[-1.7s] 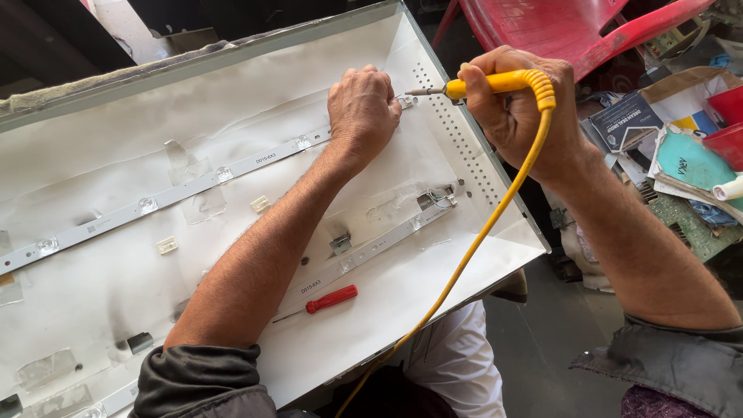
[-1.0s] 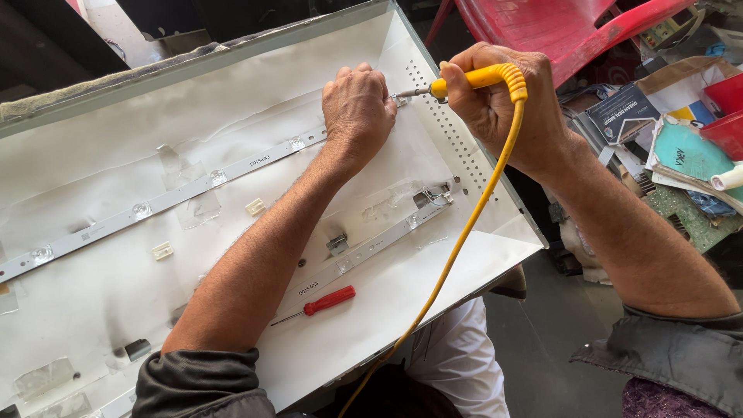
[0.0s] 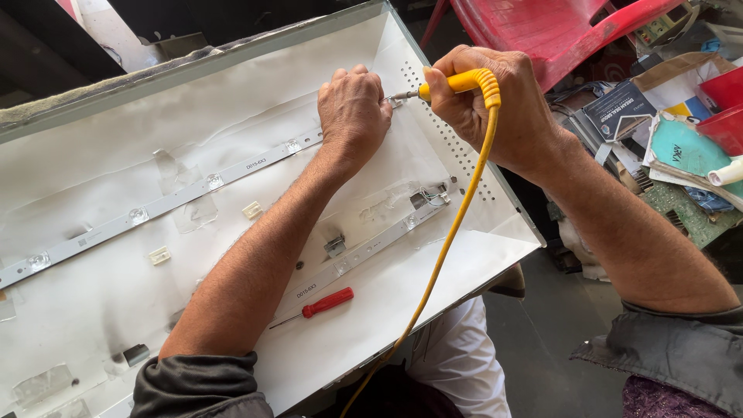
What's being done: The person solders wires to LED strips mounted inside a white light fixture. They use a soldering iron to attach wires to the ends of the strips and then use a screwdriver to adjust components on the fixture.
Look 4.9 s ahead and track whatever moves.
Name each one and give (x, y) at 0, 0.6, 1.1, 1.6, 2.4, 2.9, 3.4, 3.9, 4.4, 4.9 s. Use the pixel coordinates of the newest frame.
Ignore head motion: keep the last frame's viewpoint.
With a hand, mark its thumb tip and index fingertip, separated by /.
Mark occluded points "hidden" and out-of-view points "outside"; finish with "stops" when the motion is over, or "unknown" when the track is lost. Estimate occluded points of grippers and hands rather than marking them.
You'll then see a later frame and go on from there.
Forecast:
yellow soldering iron: (460, 82) (464, 73) (445, 86) (460, 71) (418, 76) (420, 76) (426, 74) (426, 73) (427, 71) (415, 52)
thin wire: (395, 103) (396, 100) (395, 102) (396, 101) (391, 100) (392, 103) (376, 115) (379, 113) (394, 101) (373, 115)
left hand: (389, 103)/(379, 108) (389, 102)/(380, 106) (389, 105)/(379, 109) (387, 103)/(379, 109) (392, 102)/(379, 108) (386, 99)/(380, 104) (362, 111)/(361, 103) (367, 104)/(370, 104) (397, 106)/(387, 97) (345, 86)/(363, 86)
right hand: (424, 78)/(440, 89) (429, 69)/(447, 82) (416, 86)/(431, 90) (437, 72)/(437, 37) (410, 111)/(400, 102) (414, 112)/(404, 104) (417, 110)/(412, 103) (420, 111)/(411, 102) (421, 109)/(411, 100) (393, 104)/(395, 85)

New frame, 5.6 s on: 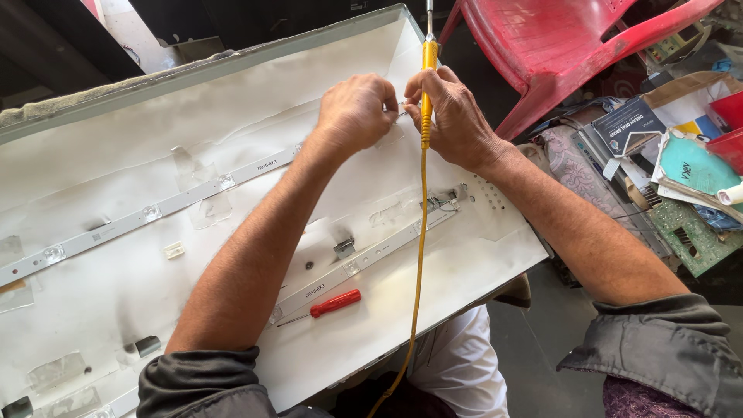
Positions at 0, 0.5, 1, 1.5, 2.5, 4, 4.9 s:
yellow soldering iron: (430, 63) (444, 55) (512, 145) (502, 153) (500, 151) (527, 156) (538, 175)
left hand: (393, 115)/(391, 116) (397, 120)/(397, 119) (395, 120)/(396, 121) (393, 118)/(394, 121) (397, 119)/(396, 118) (404, 117)/(401, 122) (403, 117)/(401, 103)
right hand: (406, 106)/(414, 93) (416, 93)/(423, 87) (531, 148)/(511, 137) (534, 148)/(505, 147) (529, 146)/(502, 146) (527, 167)/(529, 147) (527, 185)/(536, 165)

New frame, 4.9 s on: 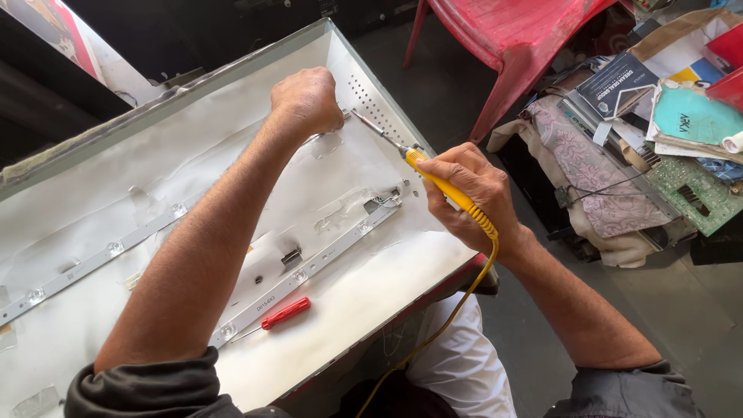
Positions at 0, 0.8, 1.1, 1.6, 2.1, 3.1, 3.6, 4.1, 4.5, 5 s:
yellow soldering iron: (427, 170) (413, 171) (413, 172) (412, 174) (416, 166) (415, 161) (413, 162) (411, 163) (415, 164) (416, 167)
thin wire: (331, 130) (322, 136) (322, 136) (321, 138) (322, 136) (323, 144) (323, 146) (322, 146) (325, 146) (342, 133)
left hand: (328, 125)/(326, 111) (335, 129)/(329, 106) (335, 131)/(330, 108) (336, 132)/(329, 107) (338, 131)/(329, 105) (340, 140)/(330, 114) (341, 140)/(329, 113) (337, 136)/(329, 112) (335, 129)/(334, 115) (330, 143)/(341, 149)
right hand: (423, 179)/(419, 161) (412, 185)/(403, 165) (411, 186)/(402, 165) (410, 187)/(402, 166) (415, 178)/(406, 156) stops

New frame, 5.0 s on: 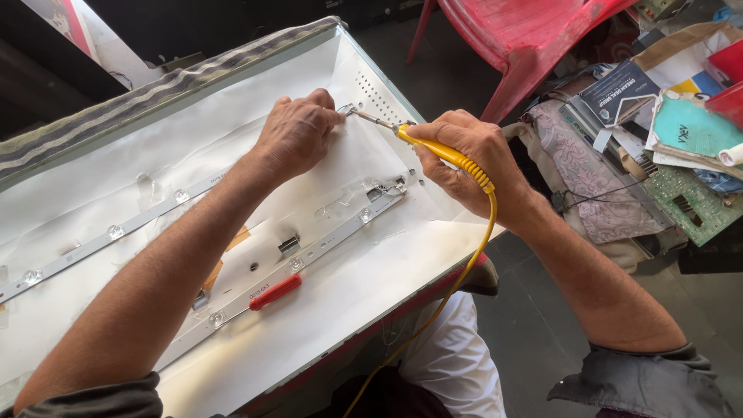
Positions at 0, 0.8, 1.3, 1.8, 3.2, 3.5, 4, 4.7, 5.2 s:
yellow soldering iron: (425, 142) (422, 138) (421, 139) (420, 138) (462, 154) (453, 178) (465, 199) outside hidden
thin wire: (345, 111) (345, 109) (345, 109) (344, 111) (345, 110) (343, 107) (298, 142) hidden hidden
left hand: (332, 121)/(343, 129) (325, 119)/(334, 123) (324, 123)/(337, 119) (329, 124)/(341, 117) (322, 114)/(344, 119) (319, 110)/(342, 116) (262, 171)/(278, 174) outside unknown
right hand: (419, 152)/(412, 131) (417, 146)/(407, 126) (416, 149)/(408, 129) (415, 146)/(408, 127) (460, 167)/(456, 141) (451, 195)/(447, 169) (464, 237)/(460, 208) outside unknown

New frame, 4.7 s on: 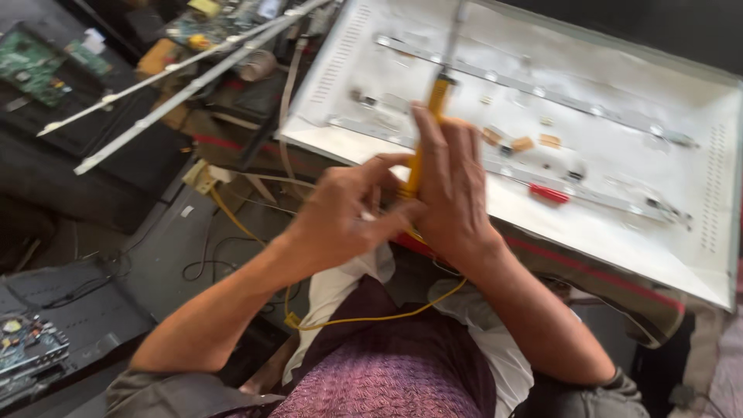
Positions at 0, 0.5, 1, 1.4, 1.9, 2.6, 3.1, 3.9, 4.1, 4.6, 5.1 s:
yellow soldering iron: (438, 102) outside (177, 98) (198, 98) (180, 112) (206, 113) (227, 121) stops
red-handled screwdriver: (546, 193) (546, 193) (546, 193) (546, 193) (546, 193) (546, 193) (539, 198) (689, 219) (692, 214) (704, 212) (707, 213)
long LED strip: (505, 170) (505, 170) (505, 170) (505, 170) (505, 170) (505, 170) (479, 173) (474, 172) (474, 171) (483, 156) (484, 155)
left hand: (415, 208)/(414, 161) outside (116, 117)/(114, 97) (151, 116)/(151, 99) (132, 134)/(136, 117) (188, 138)/(177, 121) (354, 148)/(357, 119) (357, 133)/(353, 125) (361, 131)/(357, 119) (379, 108)/(376, 102) (379, 109)/(379, 100)
right hand: (407, 170)/(418, 105) (241, 146)/(218, 111) (430, 141)/(423, 130) (552, 159)/(551, 152) (553, 170)/(554, 166) (577, 184)/(581, 173) (538, 205)/(544, 192) (670, 229)/(678, 211) (669, 229)/(681, 211) (691, 226)/(695, 211) (695, 226)/(697, 214)

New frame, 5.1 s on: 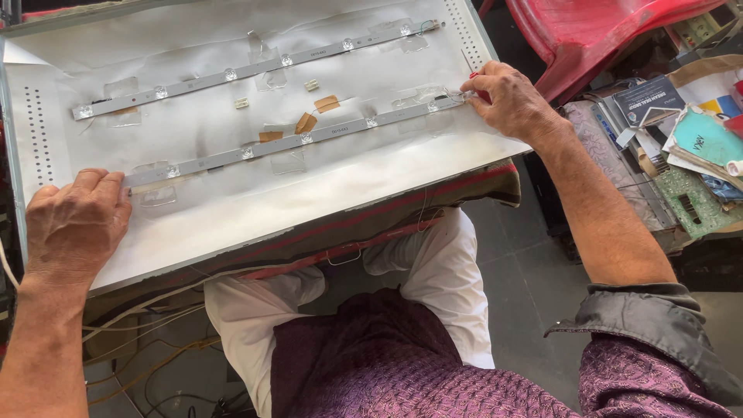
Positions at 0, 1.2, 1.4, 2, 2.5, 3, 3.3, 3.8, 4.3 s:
red-handled screwdriver: (475, 77) (457, 76) (461, 72) (462, 74) (453, 74) (465, 64) (464, 68) stops
long LED strip: (287, 143) (289, 145) (290, 144) (290, 146) (291, 146) (306, 134) (290, 140) (284, 148) (286, 147)
left hand: (124, 191)/(114, 183) (123, 197)/(114, 188) (126, 196)/(119, 187) (136, 200)/(126, 189) (142, 194)/(132, 186) (75, 202)/(62, 185) (102, 201)/(89, 184) (111, 202)/(96, 197) (113, 203)/(94, 202)
right hand: (467, 101)/(463, 89) (455, 96)/(454, 92) (458, 92)/(457, 89) (459, 94)/(459, 91) (452, 93)/(449, 86) (458, 79)/(457, 76) (462, 81)/(460, 80) (464, 91)/(457, 87) (456, 97)/(457, 89)

